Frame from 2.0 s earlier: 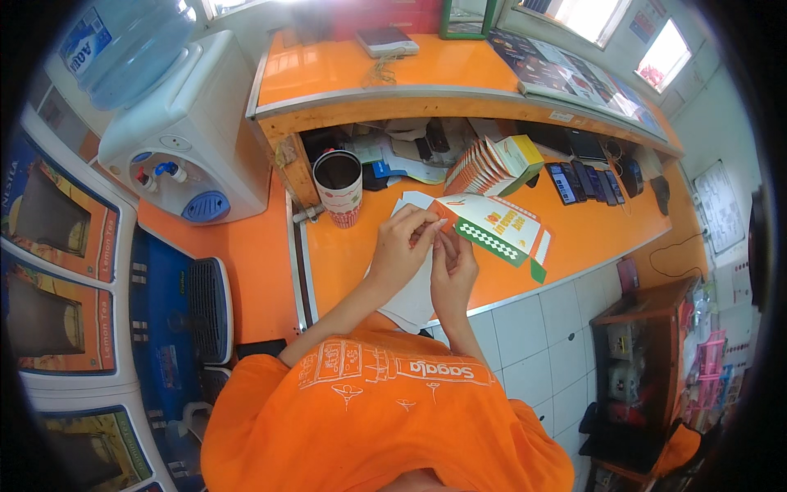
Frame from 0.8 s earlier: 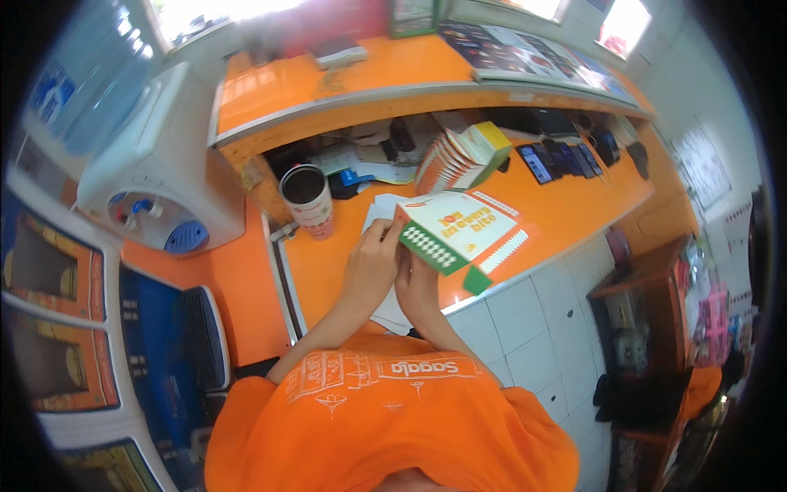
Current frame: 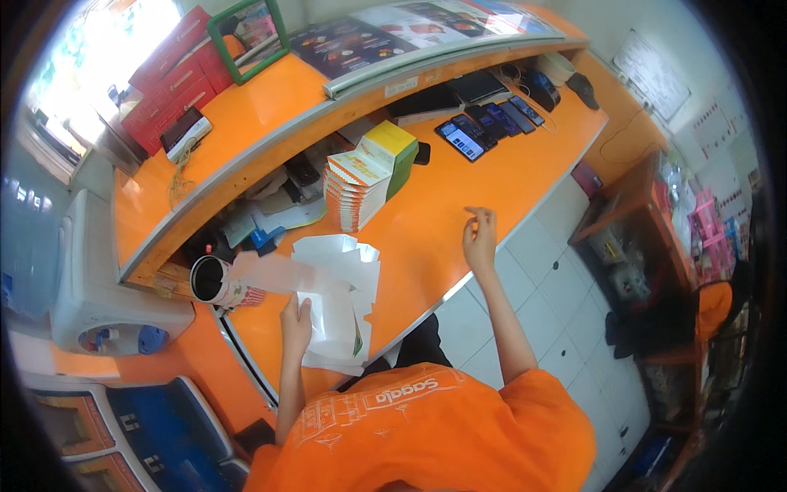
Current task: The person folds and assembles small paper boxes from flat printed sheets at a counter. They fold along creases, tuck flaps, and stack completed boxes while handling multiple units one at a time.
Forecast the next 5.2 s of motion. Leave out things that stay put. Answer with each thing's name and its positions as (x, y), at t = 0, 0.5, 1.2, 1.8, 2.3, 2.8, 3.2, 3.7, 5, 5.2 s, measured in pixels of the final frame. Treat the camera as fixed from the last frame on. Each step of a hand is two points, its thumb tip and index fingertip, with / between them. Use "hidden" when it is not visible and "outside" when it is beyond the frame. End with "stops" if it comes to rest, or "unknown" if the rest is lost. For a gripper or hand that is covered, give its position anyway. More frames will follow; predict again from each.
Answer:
printed white, green and orange paper box: (317, 307) (373, 293) (449, 196) (485, 167) (462, 168) (457, 165) (462, 146) (486, 149) (484, 154) (480, 155)
left hand: (308, 300)/(306, 288) (371, 292)/(369, 293) (443, 210)/(433, 219) (468, 166)/(457, 159) (489, 167)/(478, 157) (478, 164)/(464, 156) (482, 160)/(474, 156) (463, 163)/(463, 168) (480, 150)/(479, 145) (479, 155)/(473, 149)
right hand: (470, 223)/(466, 209) (490, 138)/(490, 128) (478, 182)/(469, 169) (498, 159)/(498, 151) (504, 151)/(501, 149) (504, 157)/(503, 147) (503, 165)/(503, 144) (501, 162)/(495, 153) (500, 150)/(502, 141) (495, 151)/(496, 141)

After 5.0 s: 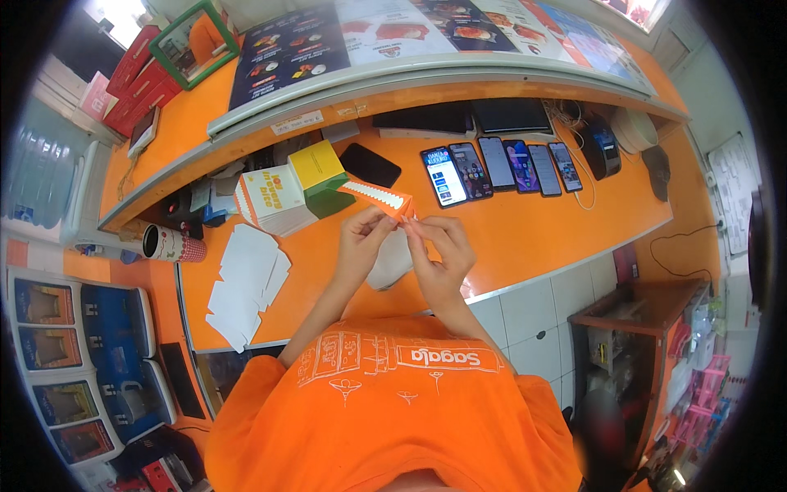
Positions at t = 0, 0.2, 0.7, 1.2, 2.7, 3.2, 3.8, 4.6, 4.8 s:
printed white, green and orange paper box: (387, 228) (389, 224) (441, 267) (415, 227) (426, 280) (429, 292) (407, 273) (409, 265) (403, 282)
left hand: (392, 218)/(399, 209) (395, 221)/(400, 209) (392, 232)/(386, 205) (402, 246)/(406, 229) (395, 234)/(399, 236) (416, 238)/(411, 225) (386, 233)/(364, 203) (370, 252)/(378, 239) (381, 267)/(391, 254)
right hand: (410, 231)/(413, 223) (405, 229)/(406, 218) (478, 207)/(466, 198) (433, 226)/(432, 218) (431, 269)/(427, 260) (445, 226)/(445, 248) (422, 274)/(425, 233) (435, 278)/(412, 259) (434, 303)/(403, 267)

